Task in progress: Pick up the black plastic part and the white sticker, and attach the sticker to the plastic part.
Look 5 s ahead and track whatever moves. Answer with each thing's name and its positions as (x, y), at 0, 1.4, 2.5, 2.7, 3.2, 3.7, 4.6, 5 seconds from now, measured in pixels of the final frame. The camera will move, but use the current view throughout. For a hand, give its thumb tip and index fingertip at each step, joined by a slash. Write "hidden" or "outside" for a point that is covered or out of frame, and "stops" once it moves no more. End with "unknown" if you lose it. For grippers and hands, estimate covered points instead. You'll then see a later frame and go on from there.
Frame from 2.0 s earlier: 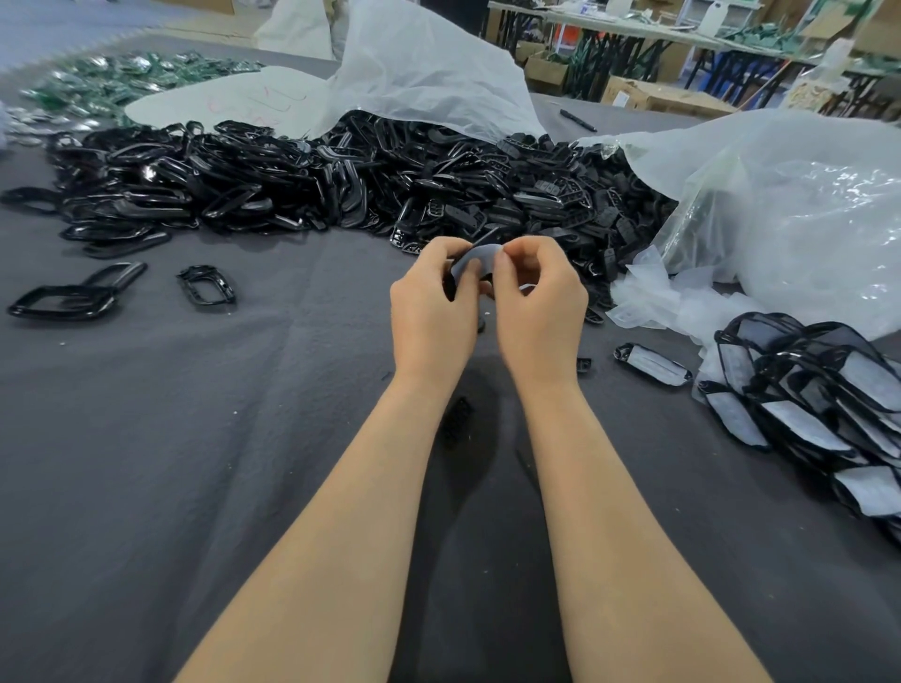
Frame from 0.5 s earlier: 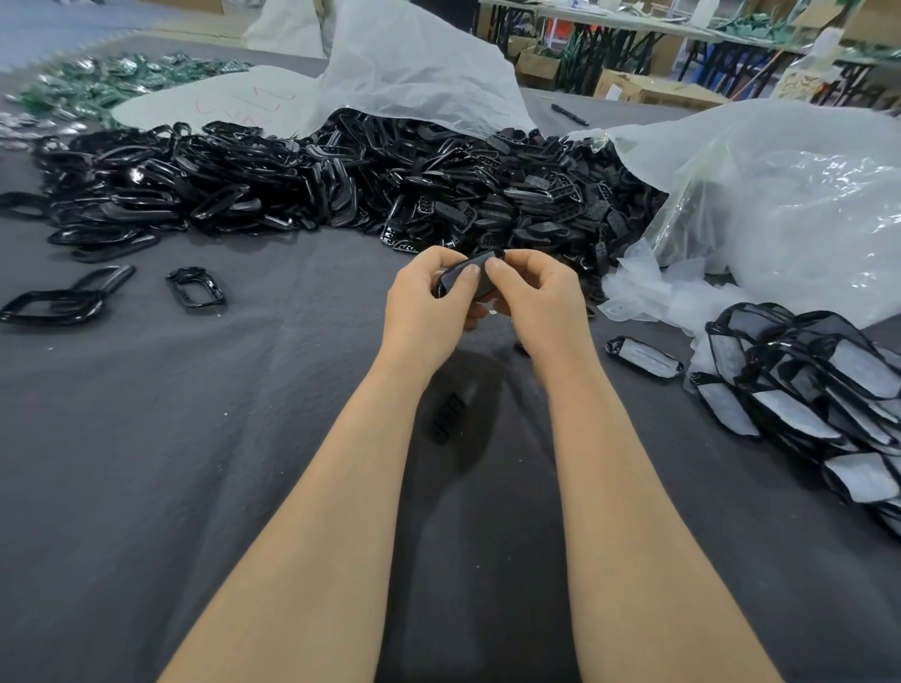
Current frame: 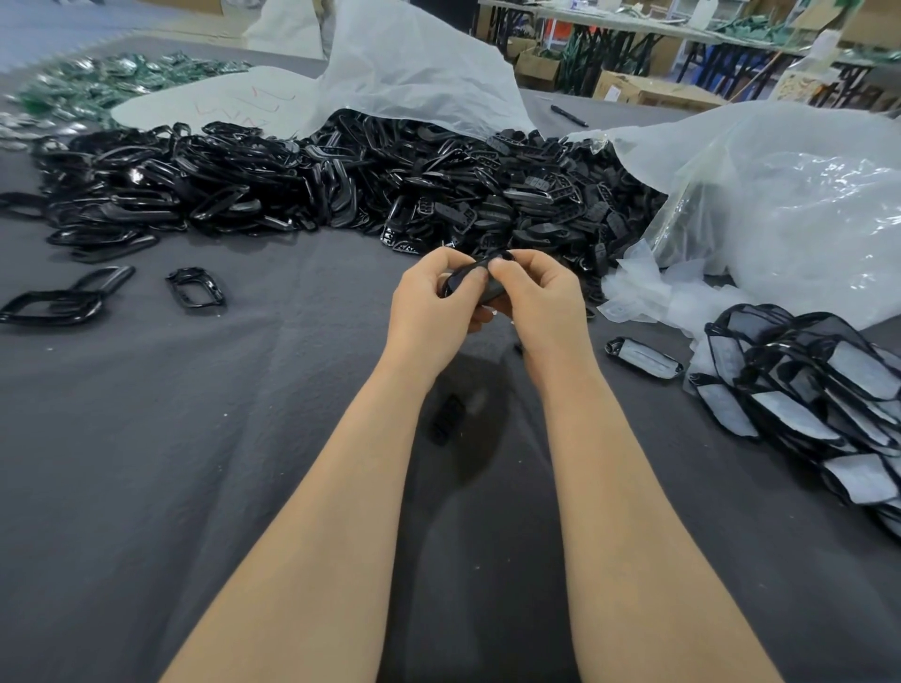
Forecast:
black plastic buckle with white sticker: (472, 279) (478, 278) (492, 277) (506, 273) (828, 311) (860, 342) hidden hidden
black plastic buckle frame: (196, 289) (196, 289) (196, 289) (196, 289) hidden hidden hidden (156, 252)
left hand: (480, 267)/(485, 272) (476, 279)/(485, 265) (477, 276)/(479, 252) (493, 271)/(501, 252) (821, 298)/(796, 293) (842, 329)/(806, 304) (192, 242)/(189, 223) (171, 251)/(157, 232)
right hand: (490, 266)/(484, 267) (492, 276)/(498, 261) (517, 276)/(516, 272) (528, 268)/(530, 269) (863, 316)/(856, 324) outside (239, 273)/(248, 263) (220, 276)/(211, 265)

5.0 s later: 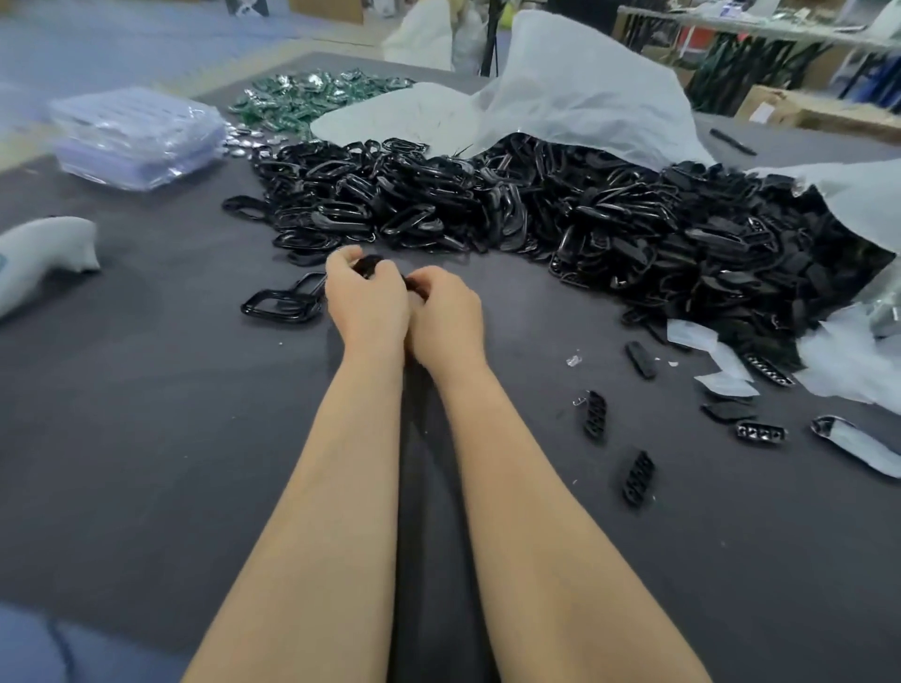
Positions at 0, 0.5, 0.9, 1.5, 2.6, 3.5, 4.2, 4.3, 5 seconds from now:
black plastic buckle frame: (377, 269) (578, 282) (622, 312) (660, 315) (668, 310) (703, 319) (696, 327) (694, 331) (611, 286)
small black ribbed plastic insert: (595, 414) (595, 414) (664, 359) (686, 324) (682, 320) (697, 318) (686, 324) (684, 328) (603, 282)
left hand: (378, 266)/(365, 245) (543, 270)/(543, 271) (582, 286)/(584, 294) (605, 299)/(621, 291) (620, 302)/(635, 288) (637, 305)/(654, 293) (661, 317)/(668, 304) (658, 318)/(668, 310) (571, 287)/(568, 275)
right hand: (414, 292)/(404, 280) (588, 346)/(621, 365) (668, 334)/(673, 340) (699, 320)/(697, 318) (674, 335)/(679, 289) (714, 310)/(733, 299) (698, 315)/(699, 318) (695, 317)/(701, 325) (763, 345)/(747, 326)

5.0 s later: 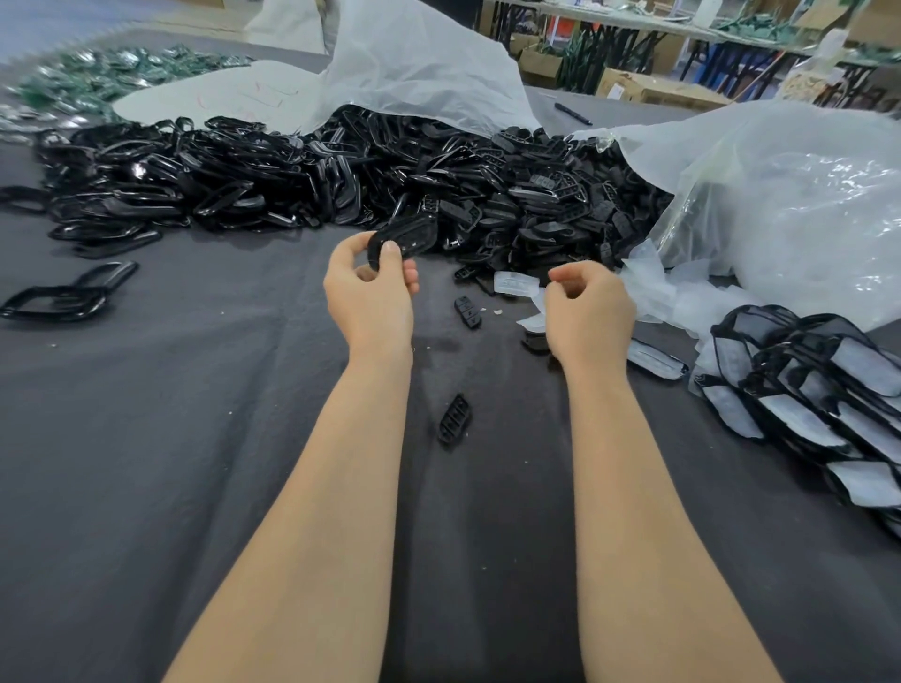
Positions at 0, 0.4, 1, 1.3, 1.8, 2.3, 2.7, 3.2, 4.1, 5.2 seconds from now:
black plastic buckle frame: (403, 238) (411, 239) (429, 245) (430, 246) (438, 249) (441, 249) (439, 249) (443, 250) (465, 253) (490, 265)
small black ribbed plastic insert: (405, 238) (414, 239) (432, 245) (433, 246) (441, 249) (443, 249) (442, 249) (446, 250) hidden hidden
translucent white sticker: (515, 284) (513, 275) (553, 273) (542, 279) (533, 258) (540, 309) (501, 313) (547, 266) (478, 250) (496, 266)
left hand: (383, 247)/(377, 236) (393, 245)/(387, 234) (411, 249)/(401, 233) (412, 249)/(402, 233) (418, 250)/(410, 232) (422, 250)/(412, 232) (420, 249)/(412, 231) (424, 250)/(416, 232) (448, 252)/(450, 239) (471, 263)/(480, 245)
right hand: (563, 283)/(552, 268) (513, 308)/(504, 284) (530, 276)/(542, 251) (562, 256)/(544, 249) (551, 259)/(548, 258) (557, 253)/(553, 236) (503, 300)/(494, 290) (531, 267)/(531, 254) (502, 252)/(501, 245) (511, 268)/(530, 251)

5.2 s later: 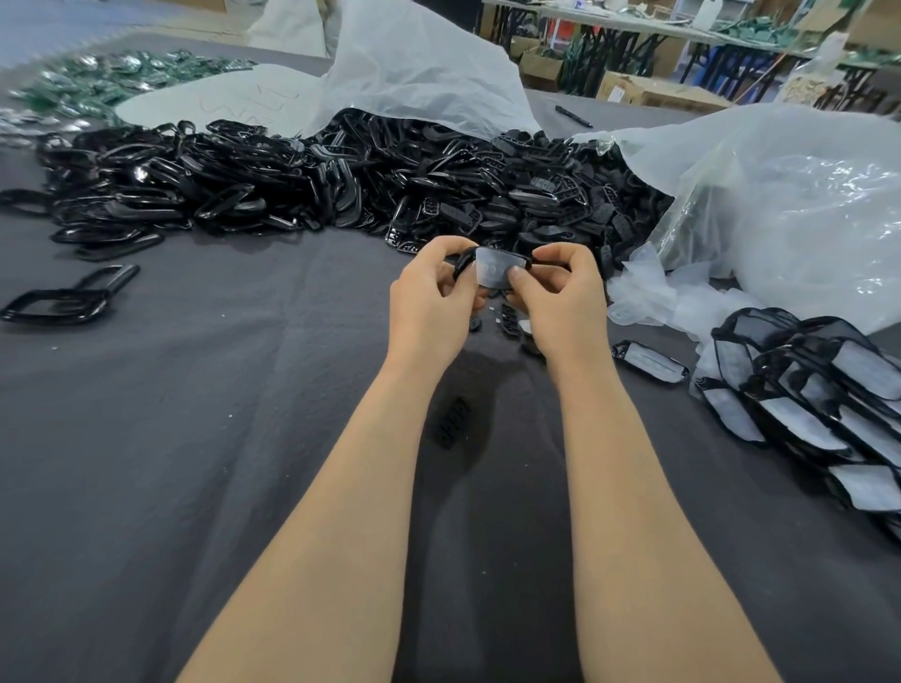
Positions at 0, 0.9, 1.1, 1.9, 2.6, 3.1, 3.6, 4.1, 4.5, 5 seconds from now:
black plastic buckle frame: (491, 268) (490, 276) (491, 274) (474, 262) (487, 266) (494, 264) (497, 268) (497, 271) (494, 267) (491, 263)
translucent white sticker: (497, 269) (499, 278) (498, 275) (565, 221) (495, 267) (499, 264) (502, 268) (502, 272) (497, 267) (494, 262)
left hand: (472, 266)/(481, 248) (474, 271)/(484, 249) (473, 269)/(479, 250) (454, 259)/(458, 248) (467, 263)/(476, 244) (477, 260)/(486, 248) (483, 265)/(488, 249) (480, 266)/(485, 249) (477, 263)/(481, 250) (474, 262)/(476, 248)
right hand: (512, 271)/(531, 254) (512, 283)/(515, 275) (515, 279)/(527, 270) (572, 242)/(584, 235) (518, 257)/(517, 261) (517, 265)/(535, 258) (516, 270)/(521, 262) (517, 273)/(516, 267) (519, 265)/(529, 252) (518, 256)/(524, 251)

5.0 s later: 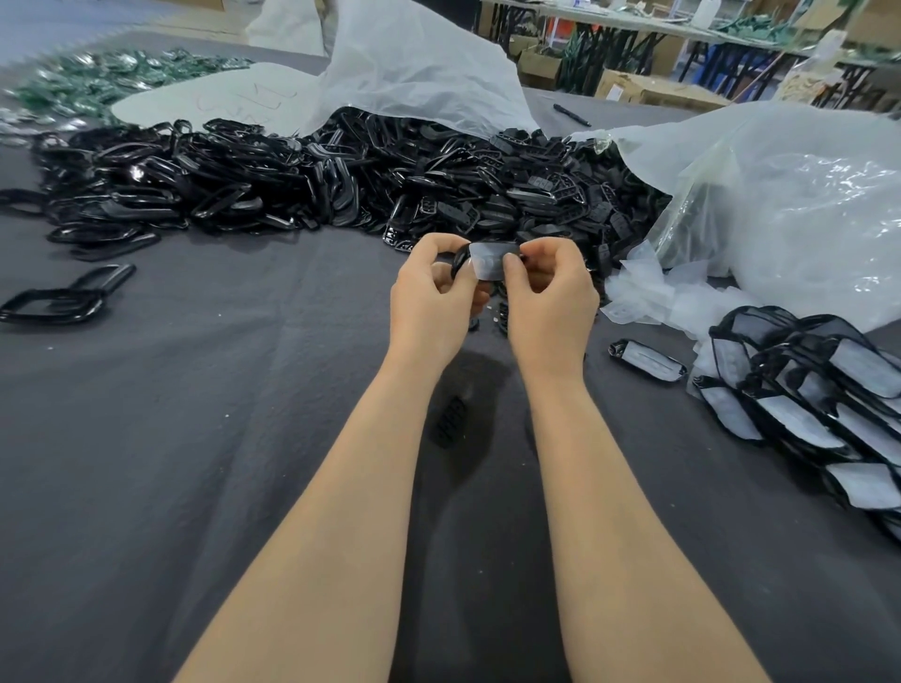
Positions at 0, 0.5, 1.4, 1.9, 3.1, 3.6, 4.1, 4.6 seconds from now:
black plastic buckle frame: (487, 262) (492, 257) (491, 264) (496, 270) (474, 278) (484, 278) stops
translucent white sticker: (490, 260) (497, 257) (492, 264) (497, 270) (476, 282) (487, 278) stops
left hand: (471, 261)/(472, 247) (476, 260)/(480, 246) (473, 263)/(476, 241) (476, 269)/(485, 247) (478, 274)/(475, 264) (478, 274)/(477, 256) (473, 280)/(467, 257) (463, 284)/(475, 258)
right hand: (514, 255)/(520, 250) (515, 255)/(518, 249) (514, 260)/(515, 262) (507, 262)/(505, 259) (490, 270)/(495, 268) (510, 266)/(511, 266) (498, 285)/(513, 266) (500, 286)/(510, 264)

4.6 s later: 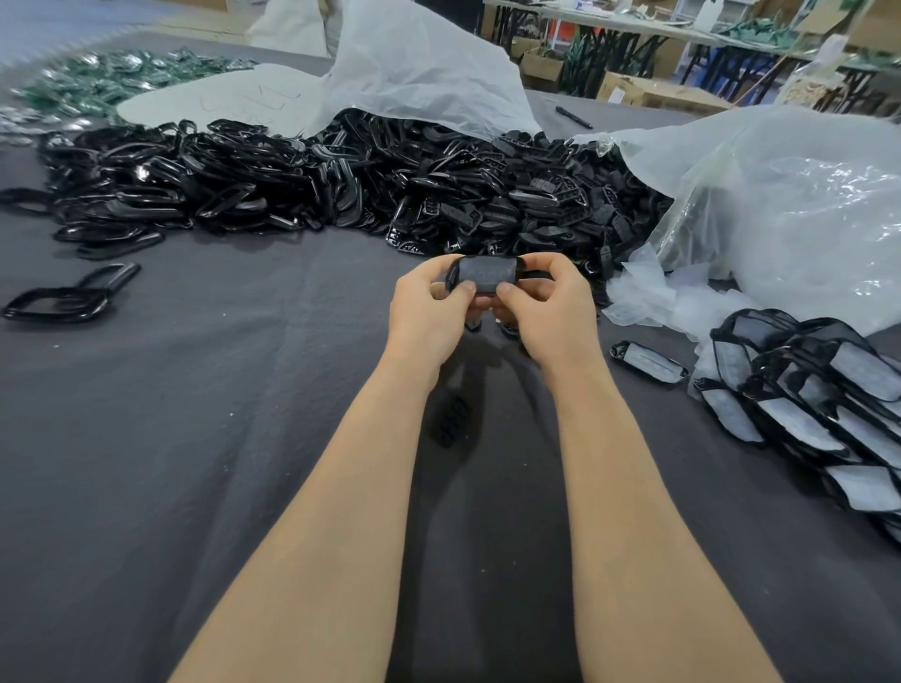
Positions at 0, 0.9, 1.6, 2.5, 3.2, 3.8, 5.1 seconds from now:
left hand: (467, 286)/(479, 260) (474, 277)/(476, 262) (466, 267)/(475, 261) (478, 282)/(477, 258) (479, 284)/(484, 263) stops

